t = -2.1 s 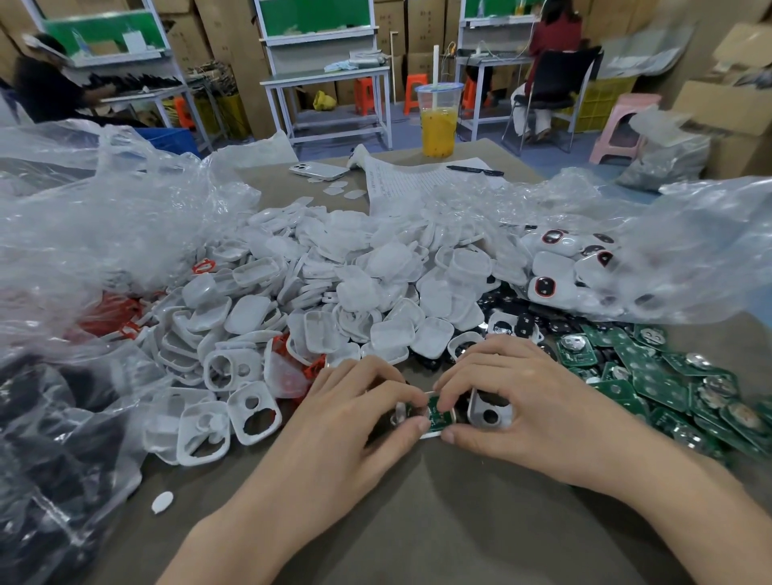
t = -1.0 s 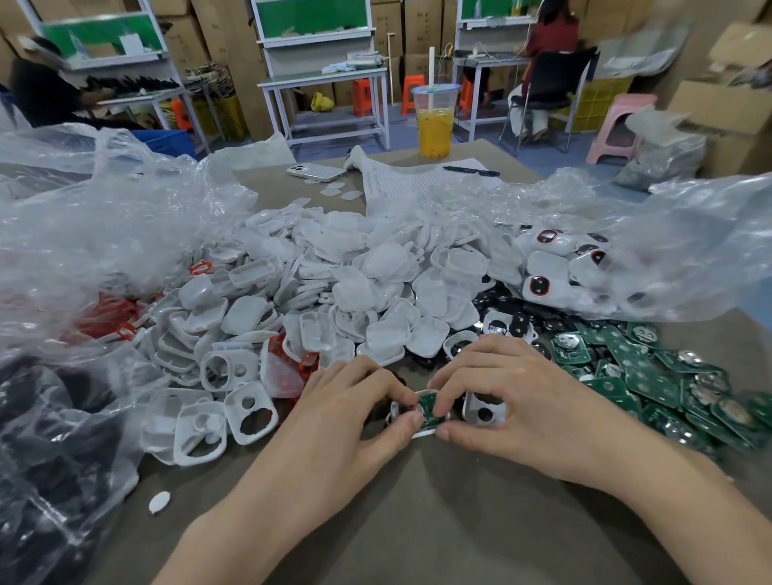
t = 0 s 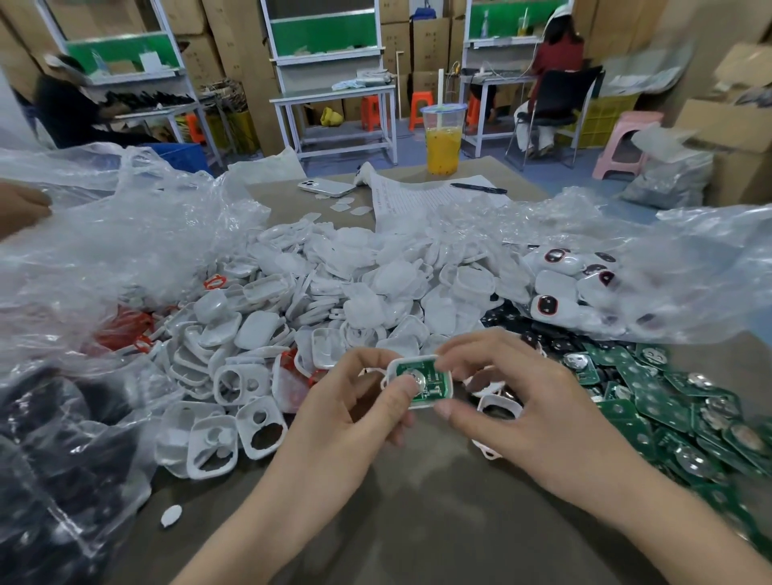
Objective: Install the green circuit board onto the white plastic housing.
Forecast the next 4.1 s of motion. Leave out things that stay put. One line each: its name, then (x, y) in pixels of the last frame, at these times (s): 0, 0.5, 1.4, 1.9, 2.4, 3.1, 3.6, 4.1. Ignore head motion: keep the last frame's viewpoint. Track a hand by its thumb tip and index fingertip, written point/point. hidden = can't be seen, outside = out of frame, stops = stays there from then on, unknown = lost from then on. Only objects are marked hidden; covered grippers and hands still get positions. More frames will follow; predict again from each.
left hand: (418, 375)/(412, 376) (419, 386)/(413, 375) (423, 389)/(429, 361) (407, 381)/(413, 375) (418, 389)/(411, 359) (417, 385)/(429, 369) (407, 376)/(412, 369) (408, 373)/(413, 366)
right hand: (433, 415)/(434, 374) (443, 376)/(434, 354) (453, 374)/(440, 355) (448, 392)/(427, 348) (441, 383)/(442, 366) (437, 387)/(436, 371) (436, 405)/(420, 349) (434, 407)/(421, 346)

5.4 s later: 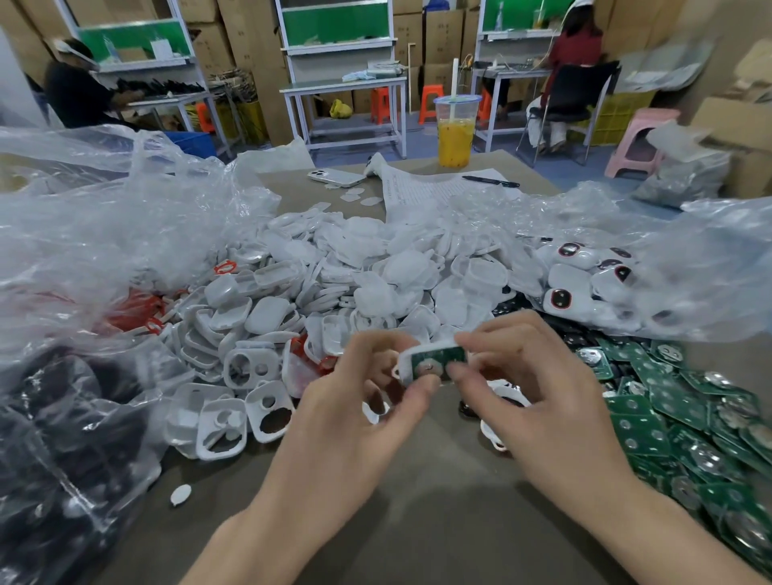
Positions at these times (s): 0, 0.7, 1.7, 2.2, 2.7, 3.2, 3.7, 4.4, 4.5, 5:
green circuit board: (437, 363) (423, 368) (426, 367) (425, 366) (427, 369) (426, 367) (427, 367) (425, 375) stops
left hand: (438, 382)/(417, 350) (420, 367)/(425, 357) (429, 374)/(415, 359) (431, 377)/(417, 357) (429, 382)/(439, 356) (426, 382)/(413, 353) (424, 378)/(417, 353) (418, 392)/(413, 368) stops
right hand: (448, 366)/(456, 346) (439, 382)/(429, 341) (452, 375)/(435, 347) (453, 375)/(437, 347) (452, 374)/(438, 346) (451, 374)/(438, 350) (454, 376)/(439, 347) (441, 380)/(436, 357) (448, 383)/(436, 355) (448, 382)/(438, 357)

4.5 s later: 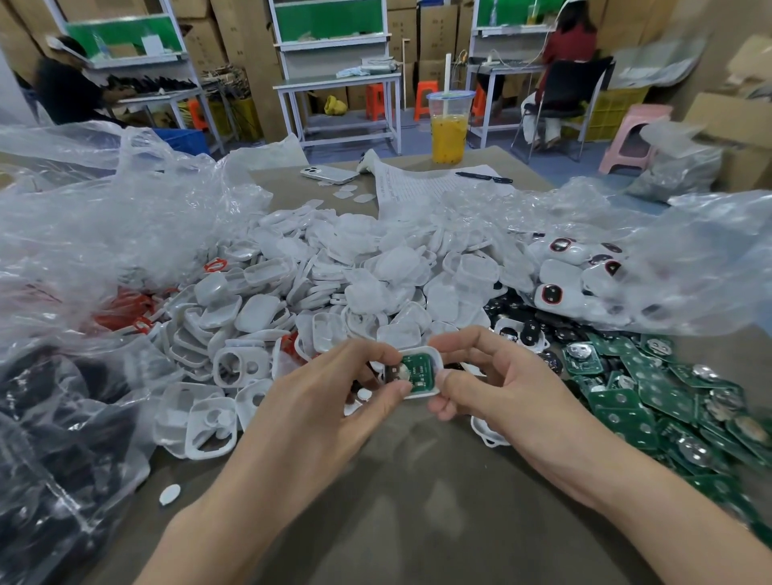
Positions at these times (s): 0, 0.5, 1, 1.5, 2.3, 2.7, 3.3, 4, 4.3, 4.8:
white plastic housing with loop: (419, 373) (416, 370) (414, 370) (413, 372) (400, 367) (415, 382) (424, 419) (428, 436) stops
green circuit board: (415, 373) (414, 370) (415, 370) (416, 372) (405, 367) (419, 381) (427, 417) (431, 433) stops
left hand: (406, 391)/(398, 366) (407, 385)/(400, 364) (412, 381)/(405, 363) (416, 370)/(414, 339) (404, 362)/(406, 341) (429, 394)/(421, 373) (437, 439)/(423, 421) (350, 404)/(363, 396) (374, 430)/(373, 422) (416, 426)/(413, 412)
right hand: (437, 379)/(426, 352) (437, 378)/(427, 353) (436, 379)/(426, 352) (436, 374)/(432, 353) (431, 379)/(412, 339) (438, 380)/(425, 355) (507, 310)/(491, 304) (503, 416)/(490, 379) (461, 448)/(448, 423) (432, 475)/(421, 369)

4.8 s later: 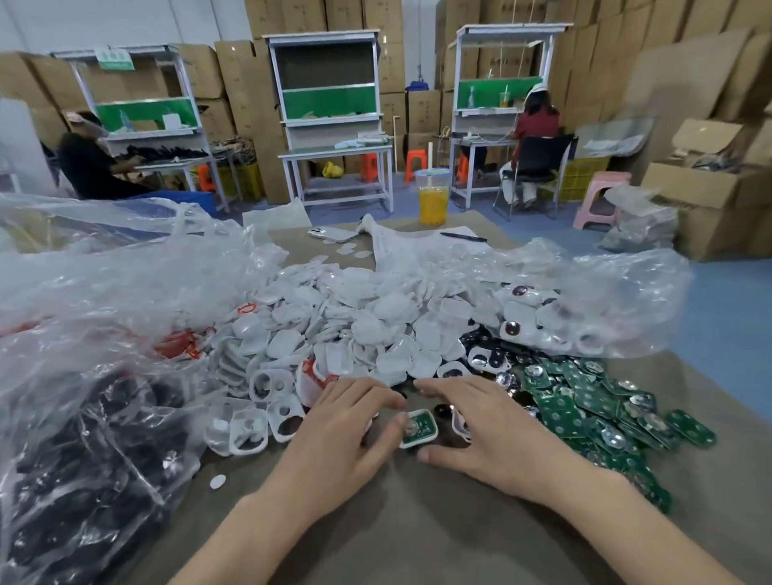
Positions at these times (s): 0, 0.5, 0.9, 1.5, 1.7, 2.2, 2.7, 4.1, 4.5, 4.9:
left hand: (403, 415)/(402, 411) (405, 426)/(395, 421) (407, 436)/(402, 428) (414, 437)/(405, 430) (414, 438)/(403, 431) (409, 437)/(402, 432) (414, 436)/(410, 429) (403, 440)/(407, 444) (403, 433)/(410, 437) (415, 449)/(415, 438)
right hand: (416, 454)/(408, 380) (426, 453)/(395, 386) (426, 451)/(394, 390) (426, 453)/(395, 392) (427, 452)/(396, 393) (425, 450)/(396, 394) (428, 452)/(415, 419) (427, 453)/(429, 444) (425, 454)/(425, 446) (429, 449)/(432, 444)

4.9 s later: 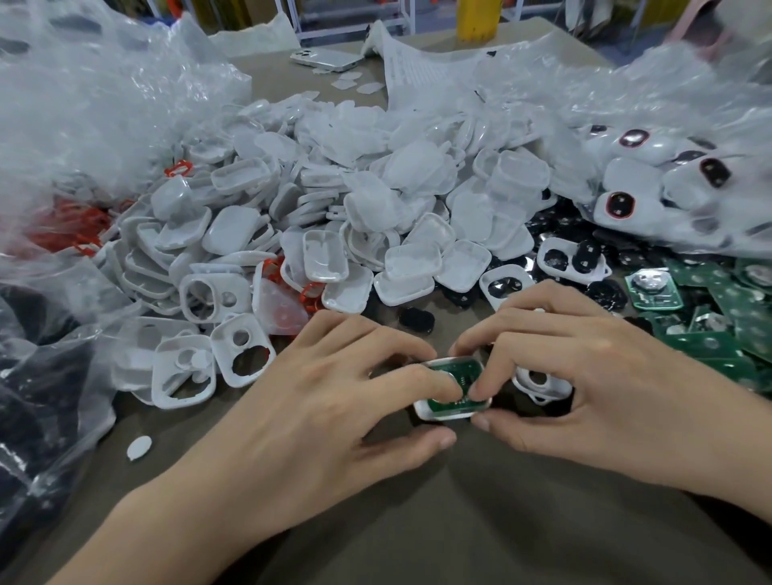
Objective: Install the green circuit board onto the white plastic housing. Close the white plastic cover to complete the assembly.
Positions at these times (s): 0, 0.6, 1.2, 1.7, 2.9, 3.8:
white plastic housing with loop: (451, 390) (455, 364) (447, 374) (439, 380) stops
green circuit board: (455, 386) (456, 361) (451, 372) (442, 377) stops
white plastic cover: hidden hidden hidden (344, 368) (344, 368) (382, 296)
left hand: (452, 422)/(450, 395) (434, 387)/(434, 360) (439, 402)/(441, 378) (333, 294)/(347, 277) (313, 318)/(342, 322) (354, 294)/(343, 300)
right hand: (478, 427)/(480, 412) (481, 390)/(488, 381) (552, 280)/(520, 267) (514, 303)/(504, 277) (508, 240)/(523, 267) (408, 289)/(407, 283)

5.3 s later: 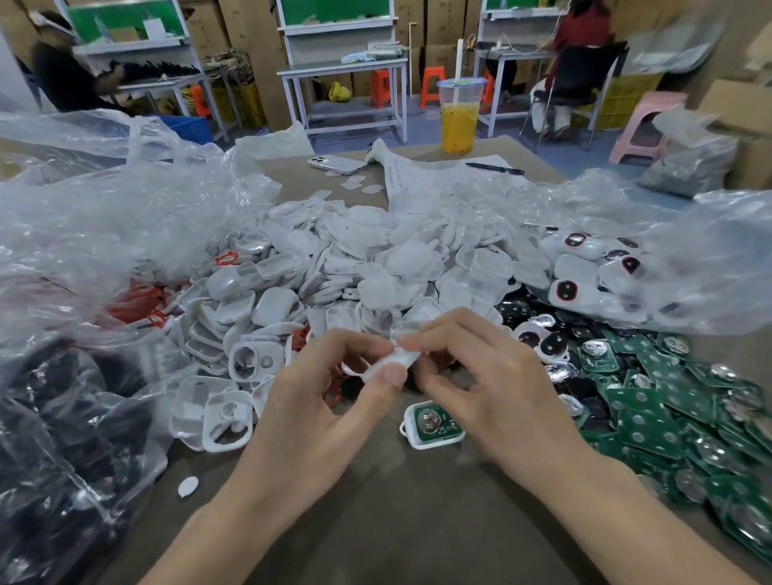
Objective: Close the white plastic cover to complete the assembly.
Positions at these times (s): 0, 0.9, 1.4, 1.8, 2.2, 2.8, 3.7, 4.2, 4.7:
white plastic cover: (391, 364) (401, 352) (396, 353) (400, 356) (399, 377) (384, 361) hidden hidden hidden
left hand: (397, 366)/(400, 357) (397, 372)/(399, 355) (393, 375)/(394, 354) (395, 379)/(397, 362) (400, 399)/(402, 380) (388, 382)/(387, 360) (417, 410)/(410, 397) (429, 429)/(421, 406) (432, 431)/(424, 413)
right hand: (420, 355)/(401, 341) (424, 340)/(409, 326) (411, 349)/(402, 330) (414, 351)/(405, 333) (453, 364)/(433, 333) (454, 452)/(437, 397) (455, 454)/(441, 404) stops

